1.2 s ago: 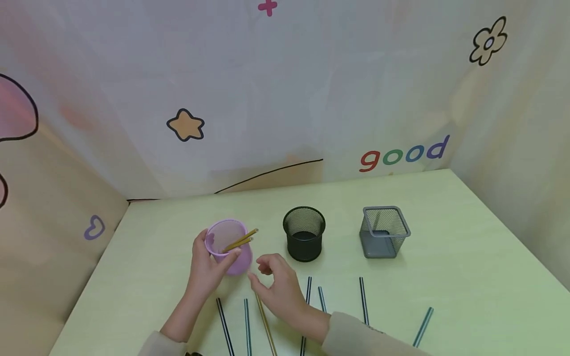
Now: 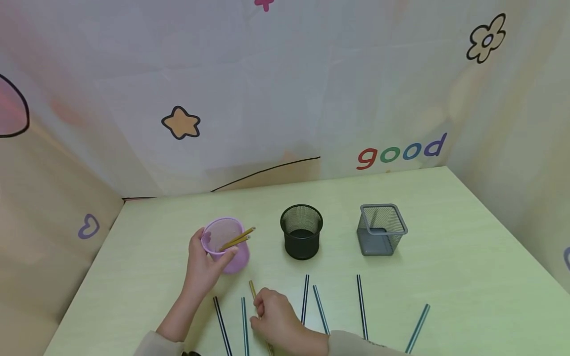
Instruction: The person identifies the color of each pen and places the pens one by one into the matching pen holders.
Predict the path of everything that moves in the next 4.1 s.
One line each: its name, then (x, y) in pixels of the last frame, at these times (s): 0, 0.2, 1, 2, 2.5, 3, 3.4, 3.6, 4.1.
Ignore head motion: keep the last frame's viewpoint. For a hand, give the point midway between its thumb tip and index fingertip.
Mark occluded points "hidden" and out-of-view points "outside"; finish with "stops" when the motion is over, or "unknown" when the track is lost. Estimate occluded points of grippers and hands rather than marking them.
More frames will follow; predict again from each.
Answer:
yellow pencil: (262, 320) (258, 320) (260, 323) (260, 320) (267, 317) (270, 312) stops
right hand: (258, 304) (260, 307) (264, 307) (261, 308) (266, 303) (268, 296) (269, 294) (269, 293) (265, 293)

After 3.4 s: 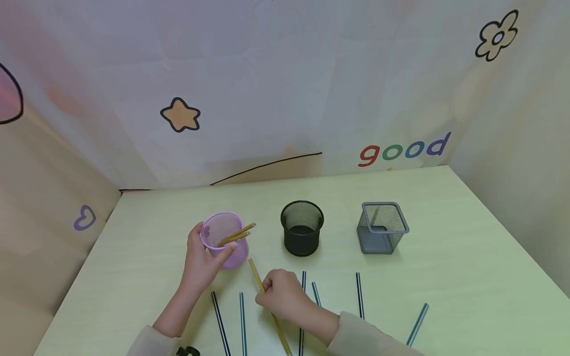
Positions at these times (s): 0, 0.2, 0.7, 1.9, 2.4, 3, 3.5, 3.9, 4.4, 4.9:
yellow pencil: (270, 308) (270, 307) (267, 306) (254, 283) (250, 264) (244, 249) (237, 250) (234, 250) stops
right hand: (269, 290) (268, 290) (264, 290) (259, 270) (258, 259) (252, 248) (245, 246) (243, 246) stops

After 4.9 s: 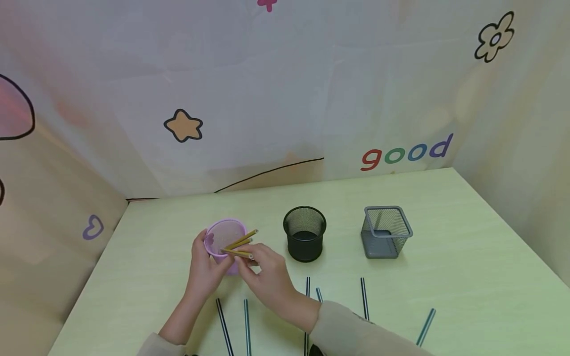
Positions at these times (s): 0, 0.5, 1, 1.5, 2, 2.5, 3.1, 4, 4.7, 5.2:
left hand: (228, 238) (227, 239) (226, 239) (226, 239) (228, 239) (229, 238) (229, 238) (221, 256) (216, 269) (223, 285)
right hand: (242, 250) (237, 250) (237, 249) (236, 250) (238, 250) (243, 250) (255, 251) (296, 239) (351, 218) (380, 216)

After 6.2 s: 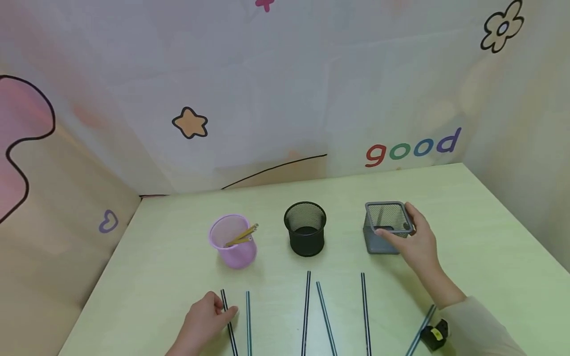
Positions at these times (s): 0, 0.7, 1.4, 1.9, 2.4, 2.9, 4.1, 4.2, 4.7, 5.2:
dark blue striped pencil: (230, 327) (228, 327) (225, 328) (222, 327) (220, 322) (223, 320) (249, 313) (250, 313) (267, 301) (272, 300)
left hand: (236, 300) (234, 302) (233, 304) (231, 302) (228, 293) (235, 291) (257, 284) (258, 283) (270, 277) (274, 274)

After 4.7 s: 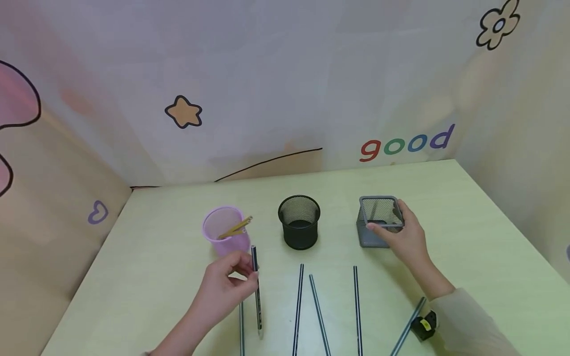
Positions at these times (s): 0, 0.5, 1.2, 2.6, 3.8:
dark blue striped pencil: (257, 292) (262, 291) (273, 270) (293, 250) (315, 234)
left hand: (261, 269) (265, 266) (272, 251) (288, 239) (310, 226)

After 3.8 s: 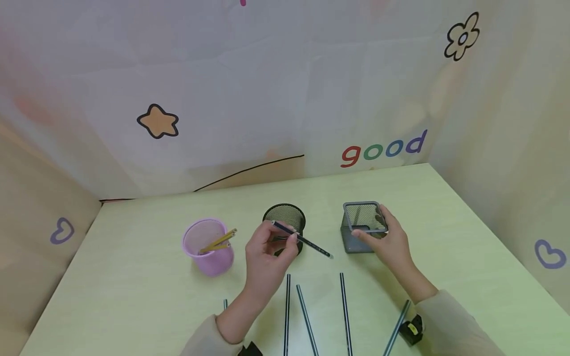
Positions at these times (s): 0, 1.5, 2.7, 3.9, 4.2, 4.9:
dark blue striped pencil: (303, 239) (337, 215) (354, 226) stops
left hand: (297, 231) (331, 211) (347, 221) (352, 224) (349, 225) (340, 234)

